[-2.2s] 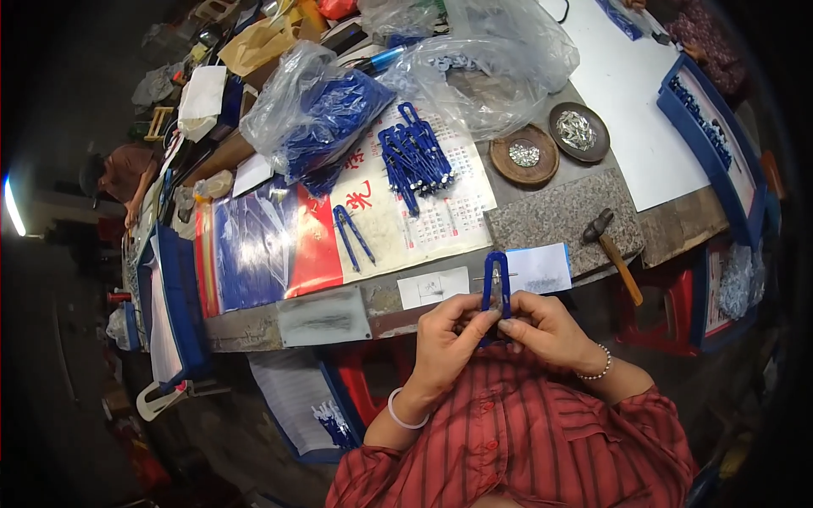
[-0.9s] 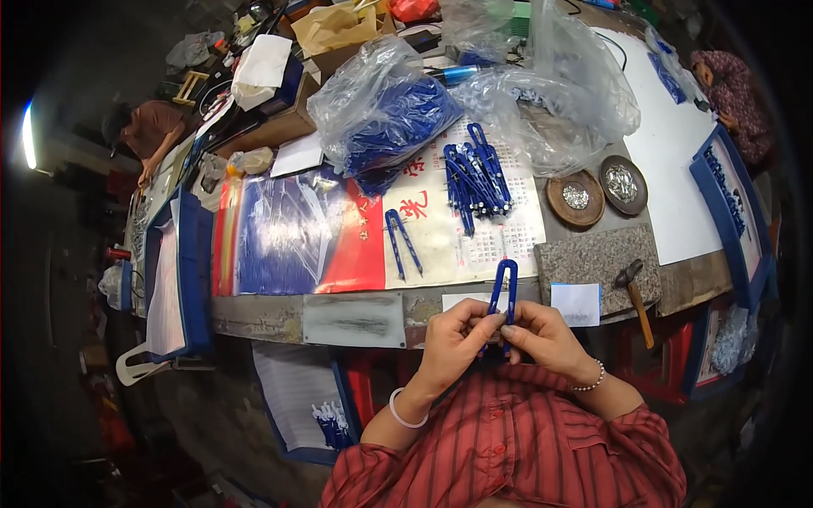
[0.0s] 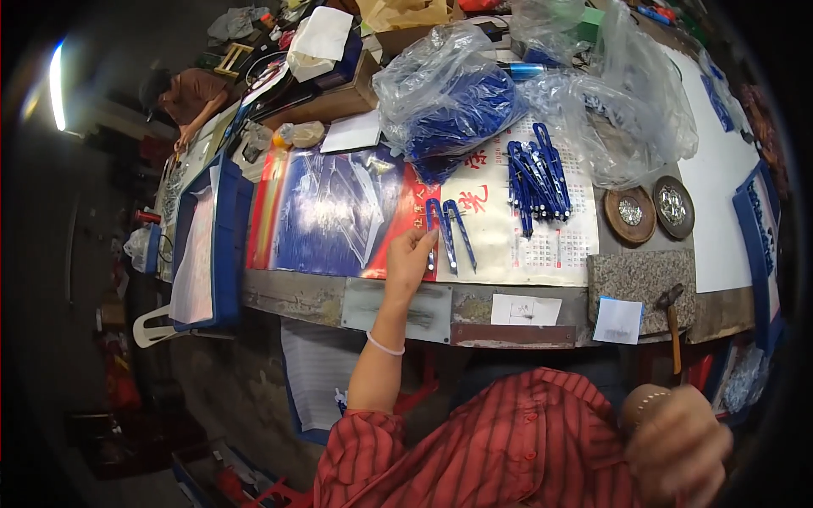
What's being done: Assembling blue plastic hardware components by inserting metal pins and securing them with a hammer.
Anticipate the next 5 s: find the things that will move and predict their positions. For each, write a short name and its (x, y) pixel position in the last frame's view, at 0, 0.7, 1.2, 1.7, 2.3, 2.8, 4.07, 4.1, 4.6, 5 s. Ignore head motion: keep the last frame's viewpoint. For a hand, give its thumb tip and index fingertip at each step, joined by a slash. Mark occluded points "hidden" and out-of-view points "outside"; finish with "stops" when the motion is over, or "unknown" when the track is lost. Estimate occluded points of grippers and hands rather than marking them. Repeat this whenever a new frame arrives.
blue plastic drawing compass: hidden hidden hidden hidden hidden (517, 190) (572, 282) (572, 288) (582, 341) (591, 348)
left hand: (432, 235)/(434, 242) (435, 236)/(423, 229) (444, 229)/(436, 218) (521, 227)/(514, 211) (534, 248)/(524, 217) (539, 243)/(525, 215) (576, 291)/(575, 277) (572, 300)/(572, 287) (582, 345)/(580, 339) (591, 352)/(592, 347)

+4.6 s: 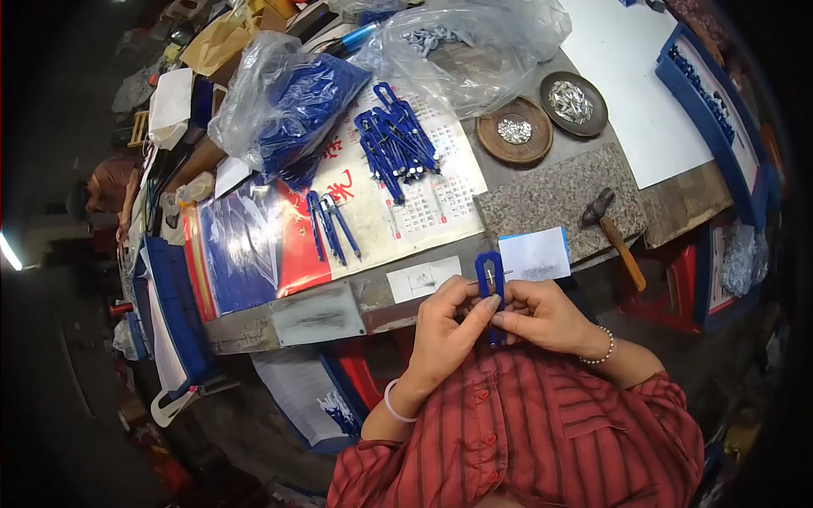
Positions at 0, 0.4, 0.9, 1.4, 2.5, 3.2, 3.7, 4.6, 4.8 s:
blue plastic drawing compass: (493, 296) (511, 299) (526, 304) (530, 309) (538, 306) (535, 303) (540, 307) stops
left hand: (492, 301)/(490, 293) (510, 304)/(513, 297) (523, 311)/(526, 301) (529, 316)/(534, 305) (536, 309)/(539, 304) (535, 305)/(537, 297) (543, 305)/(545, 297) stops
right hand: (495, 317)/(497, 318) (513, 319)/(510, 318) (531, 323)/(532, 325) (536, 326)/(536, 328) (541, 320)/(543, 319) (539, 318)/(540, 318) (545, 322)/(550, 324) (560, 279)/(555, 300) (555, 295)/(553, 308)

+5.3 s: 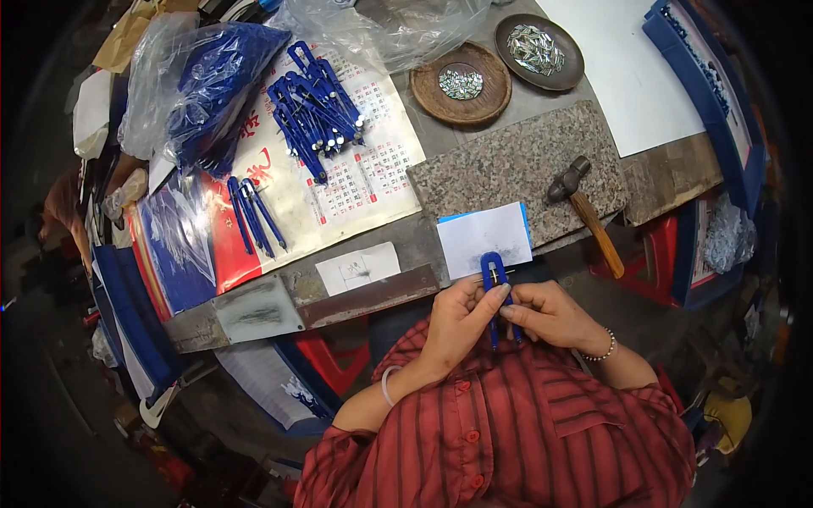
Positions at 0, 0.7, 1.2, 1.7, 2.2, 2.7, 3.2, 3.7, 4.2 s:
right hand: (505, 310)/(513, 323) (503, 310)/(509, 319) (503, 310)/(513, 316) (501, 310)/(510, 317) (559, 189)/(557, 174) (469, 70)/(471, 64) (460, 69)/(464, 60) (482, 50)/(484, 45) (495, 43)/(478, 46)

